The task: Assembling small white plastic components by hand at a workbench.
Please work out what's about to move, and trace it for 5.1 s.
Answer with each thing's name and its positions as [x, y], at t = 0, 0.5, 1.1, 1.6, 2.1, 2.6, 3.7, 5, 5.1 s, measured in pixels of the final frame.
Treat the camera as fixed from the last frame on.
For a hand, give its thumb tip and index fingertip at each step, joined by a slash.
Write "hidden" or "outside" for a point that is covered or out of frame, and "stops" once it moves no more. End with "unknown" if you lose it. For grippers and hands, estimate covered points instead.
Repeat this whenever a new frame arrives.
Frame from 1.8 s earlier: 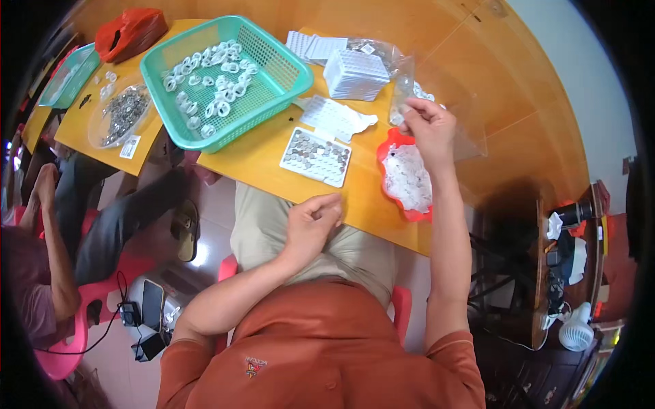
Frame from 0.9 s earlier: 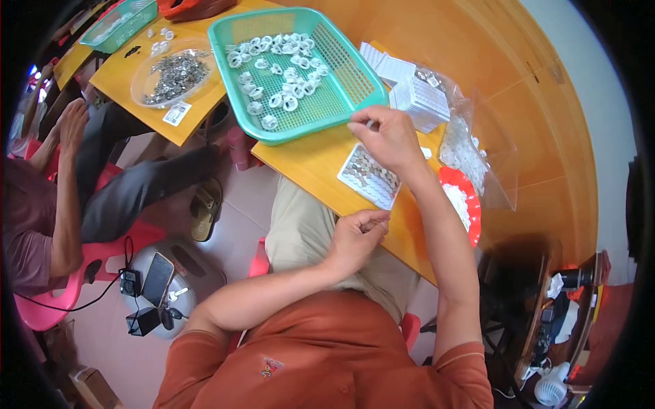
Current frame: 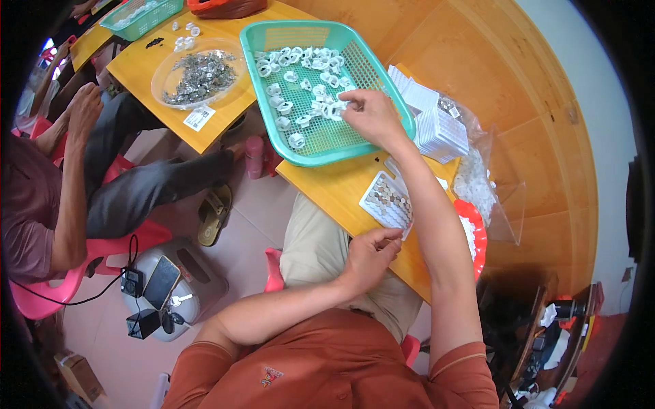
white plastic ring housing: [341, 105] [390, 199] [394, 226] [389, 227] [384, 226] stops
left hand: [399, 242]/[401, 232] [382, 219]/[377, 201] [388, 231]/[389, 218] [386, 231]/[387, 218] [382, 231]/[380, 218] stops
right hand: [346, 112]/[343, 99] [400, 205]/[399, 191] [404, 231]/[400, 220] [405, 231]/[404, 222] [399, 206]/[400, 198] [397, 205]/[395, 201] [406, 227]/[409, 225] [410, 226]/[409, 216] [408, 228]/[408, 218]

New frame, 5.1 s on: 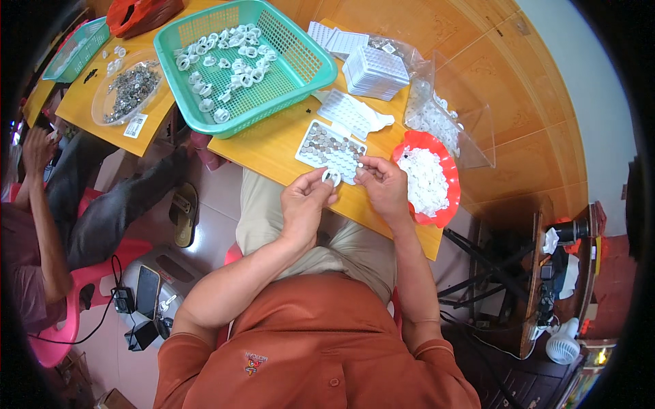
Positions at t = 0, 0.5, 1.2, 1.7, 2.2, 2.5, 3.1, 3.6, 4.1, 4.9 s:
silver button cell battery: [360, 165] [342, 176] [339, 179] hidden hidden hidden hidden hidden hidden hidden
left hand: [330, 181]/[327, 171] [331, 182]/[330, 171] [335, 184]/[334, 172] [335, 187]/[335, 174] [336, 191]/[340, 181] [338, 190]/[341, 179] [342, 189]/[342, 178] [341, 189]/[340, 179] [339, 190]/[338, 182] [333, 185]/[332, 176]
right hand: [360, 172]/[359, 161] [345, 181]/[346, 174] [349, 184]/[348, 177] [347, 186]/[348, 180] [345, 189]/[345, 191] [349, 189]/[353, 182] [353, 187]/[351, 184] [352, 191]/[349, 186] [351, 191]/[348, 186] [360, 164]/[361, 160]

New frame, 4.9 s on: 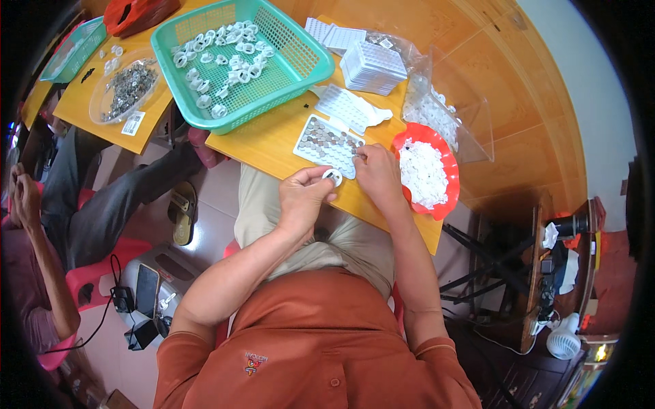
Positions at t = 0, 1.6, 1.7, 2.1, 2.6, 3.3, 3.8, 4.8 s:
silver button cell battery: [355, 155] [354, 165] [355, 166] [347, 174] [334, 176] hidden hidden hidden
right hand: [359, 159]/[359, 155] [357, 165]/[356, 160] [356, 166]/[355, 161] [351, 177]/[352, 170] [343, 181]/[343, 175] [342, 183]/[341, 182] [345, 186]/[343, 186] [350, 181]/[347, 175]

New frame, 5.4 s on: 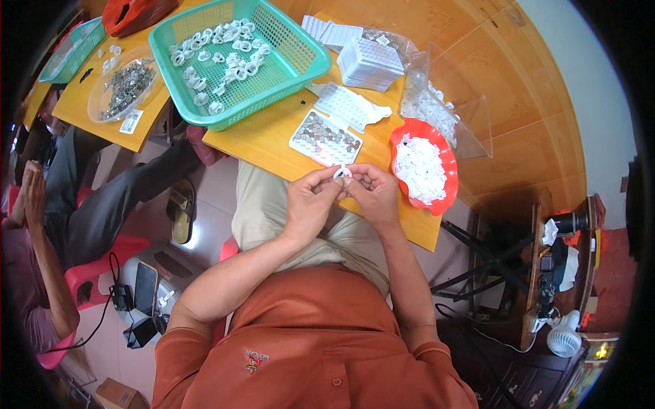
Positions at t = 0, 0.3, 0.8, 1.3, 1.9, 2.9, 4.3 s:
white plastic ring housing: [342, 173] [344, 175] [342, 177] [343, 181] [341, 181] [341, 184] [346, 186]
small white plastic cover: hidden hidden hidden hidden hidden [400, 149] [381, 176]
right hand: [347, 178]/[343, 171] [349, 181]/[345, 172] [347, 184]/[343, 175] [405, 159]/[408, 149] [400, 155]/[401, 157] [405, 155]/[400, 146] [385, 178]/[381, 172]

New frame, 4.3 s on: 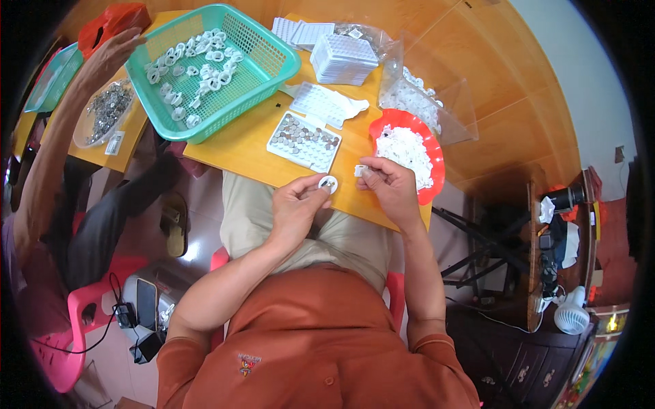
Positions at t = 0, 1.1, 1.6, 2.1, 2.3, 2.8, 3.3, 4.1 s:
small white plastic cover: [361, 171] [335, 186] [334, 185] [333, 189] [333, 191] [333, 191] [334, 192] [331, 187]
right hand: [366, 172]/[362, 166] [342, 186]/[342, 181] [341, 185]/[340, 181] [343, 187]/[341, 184] stops

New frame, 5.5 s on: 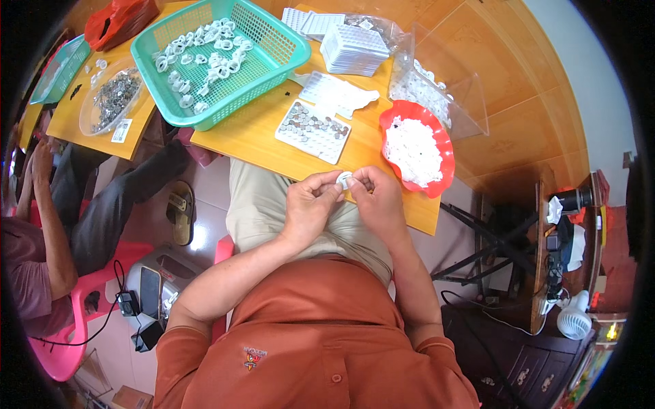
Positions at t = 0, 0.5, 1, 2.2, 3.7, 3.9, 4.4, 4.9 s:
white plastic ring housing: [345, 180] [346, 180] [346, 178] [345, 180] [348, 185] [347, 183] [362, 168] hidden
small white plastic cover: [345, 181] [346, 181] [346, 179] [345, 181] [348, 186] [347, 184] [361, 169] hidden
right hand: [352, 181]/[355, 181] [350, 180]/[352, 180] [350, 180]/[349, 176] [355, 182]/[355, 177] [353, 182]/[353, 180] [352, 182]/[352, 181] [373, 165]/[369, 161] [459, 80]/[458, 78]

